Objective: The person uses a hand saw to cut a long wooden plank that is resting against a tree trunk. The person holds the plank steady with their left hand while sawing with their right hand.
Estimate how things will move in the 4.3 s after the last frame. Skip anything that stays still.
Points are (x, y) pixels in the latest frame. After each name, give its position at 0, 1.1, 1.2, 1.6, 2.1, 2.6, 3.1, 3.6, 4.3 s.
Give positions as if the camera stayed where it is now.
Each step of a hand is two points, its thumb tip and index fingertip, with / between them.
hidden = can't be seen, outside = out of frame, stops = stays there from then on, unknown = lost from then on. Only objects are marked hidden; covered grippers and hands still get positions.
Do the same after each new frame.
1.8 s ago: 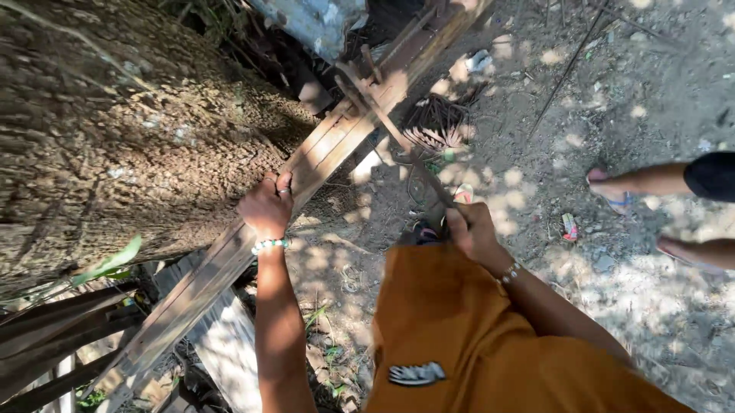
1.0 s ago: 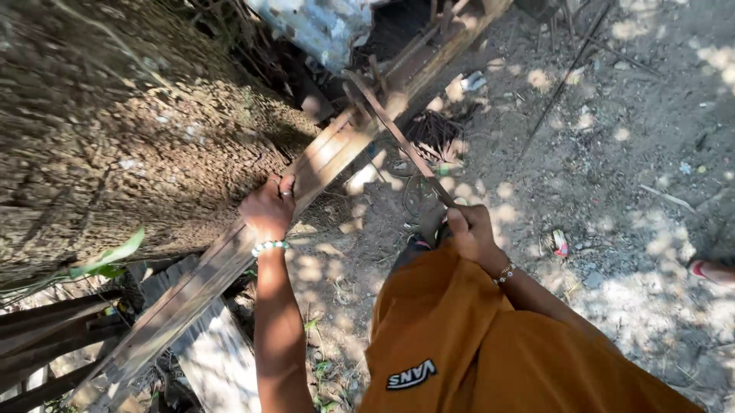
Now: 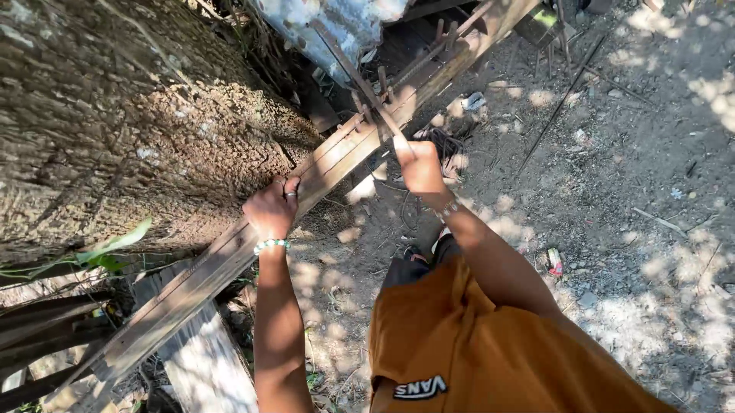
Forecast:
rusty hacksaw: (363, 87) (392, 125) (407, 152) (405, 152) (361, 87) (421, 174) (383, 117) (363, 88) (412, 164)
right hand: (397, 147)/(405, 168) (432, 181)/(435, 214) (448, 211)/(456, 241) (448, 212)/(457, 243) (398, 138)/(402, 164) (464, 236)/(473, 262) (418, 174)/(432, 205) (398, 148)/(407, 176) (457, 228)/(464, 249)

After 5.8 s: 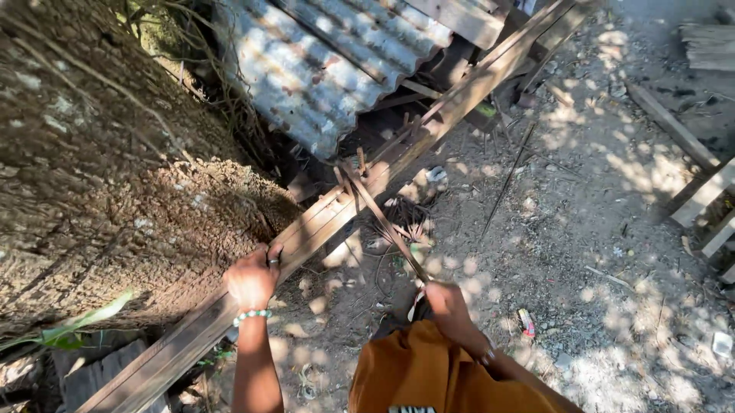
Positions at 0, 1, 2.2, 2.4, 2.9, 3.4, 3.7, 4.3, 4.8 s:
rusty hacksaw: (388, 227) (386, 220) (345, 170) (380, 214) (346, 163) (391, 227) (344, 163) (387, 222) (362, 180)
right hand: (430, 288)/(441, 306) (433, 280)/(427, 302) (375, 221)/(379, 234) (417, 278)/(421, 296) (370, 218)/(375, 225) (432, 281)/(438, 307) (383, 219)/(373, 230) (431, 273)/(430, 305) (390, 236)/(391, 220)

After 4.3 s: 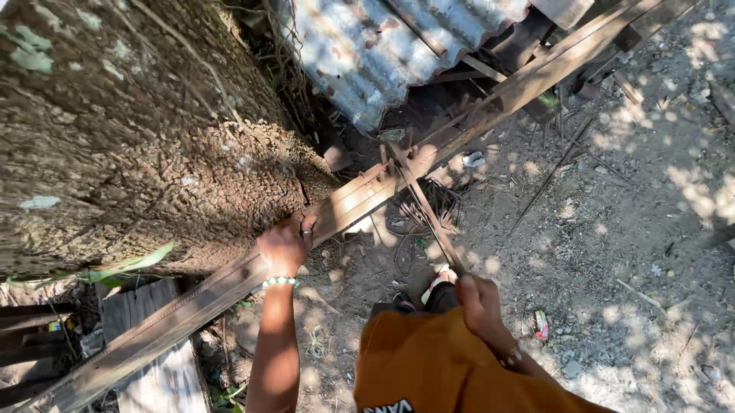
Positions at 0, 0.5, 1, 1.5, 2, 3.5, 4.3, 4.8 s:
rusty hacksaw: (430, 213) (406, 163) (412, 180) (422, 199) (402, 169) (433, 224) (426, 221) (390, 147)
right hand: (469, 274)/(462, 306) (426, 225)/(430, 208) (440, 239)/(437, 230) (455, 252)/(450, 286) (427, 230)/(427, 249) (477, 294)/(467, 323) (465, 290)/(464, 310) (417, 209)/(410, 220)

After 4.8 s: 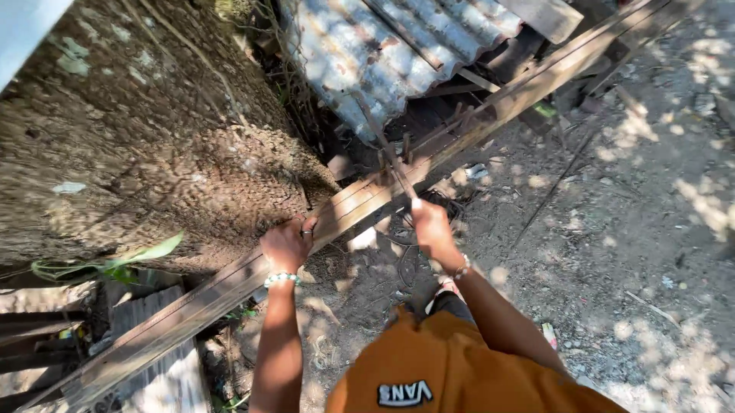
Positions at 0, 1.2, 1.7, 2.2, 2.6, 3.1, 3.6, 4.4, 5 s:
rusty hacksaw: (388, 150) (428, 209) (393, 152) (418, 182) (407, 182) (402, 165) (430, 219) (418, 213) (404, 172)
right hand: (415, 210)/(409, 220) (467, 265)/(460, 291) (421, 214)/(413, 209) (441, 246)/(440, 242) (435, 249)/(435, 262) (430, 221)/(425, 233) (470, 284)/(466, 311) (450, 277)/(445, 288) (419, 234)/(426, 245)

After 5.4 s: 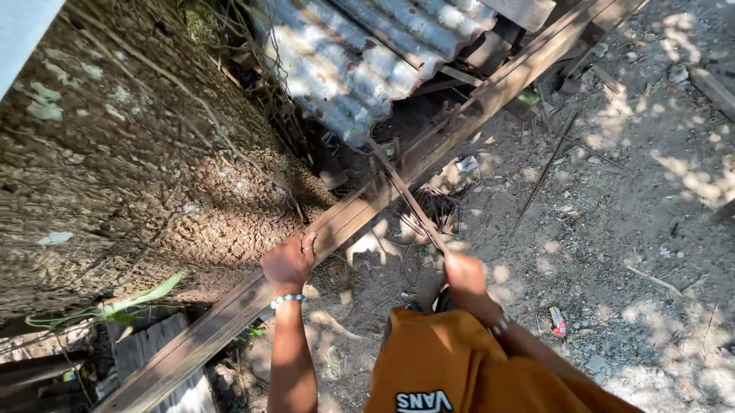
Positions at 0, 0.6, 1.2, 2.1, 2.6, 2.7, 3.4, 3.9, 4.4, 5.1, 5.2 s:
rusty hacksaw: (410, 201) (412, 204) (378, 158) (397, 179) (397, 183) (380, 158) (411, 202) (403, 194) (383, 164) (413, 210) (400, 184)
left hand: (312, 237)/(298, 254) (312, 236)/(297, 253) (311, 234)/(300, 240) (311, 234)/(299, 243) (312, 234)/(299, 244) (312, 234)/(299, 239) (313, 236)/(301, 243) (311, 235)/(299, 236) (312, 237)/(298, 239) (311, 235)/(299, 243) (312, 236)/(297, 246)
right hand: (442, 251)/(441, 265) (442, 259)/(443, 269) (410, 203)/(409, 225) (431, 233)/(423, 241) (429, 238)/(432, 253) (415, 206)/(416, 233) (443, 258)/(446, 269) (438, 253)/(434, 268) (414, 215)/(409, 230) (455, 270)/(460, 290) (432, 238)/(432, 258)

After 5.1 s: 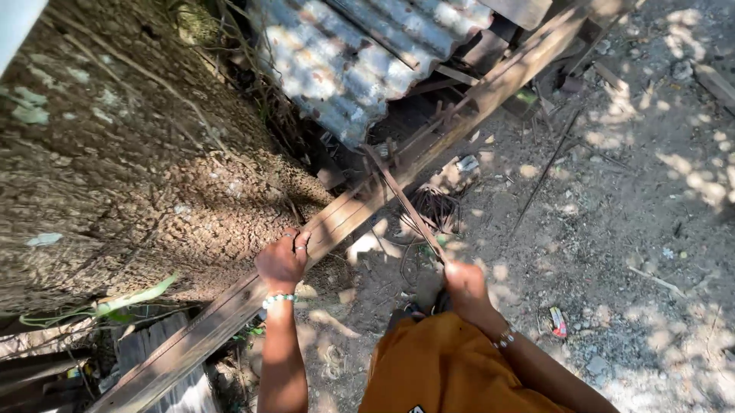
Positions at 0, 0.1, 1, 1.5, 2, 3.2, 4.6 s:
rusty hacksaw: (409, 209) (395, 183) (400, 195) (402, 204) (371, 155) (399, 188) (381, 151)
right hand: (450, 269)/(456, 290) (427, 237)/(428, 257) (436, 246)/(435, 262) (432, 262)/(440, 280) (404, 215)/(408, 223) (427, 251)/(438, 261) (430, 196)/(412, 209)

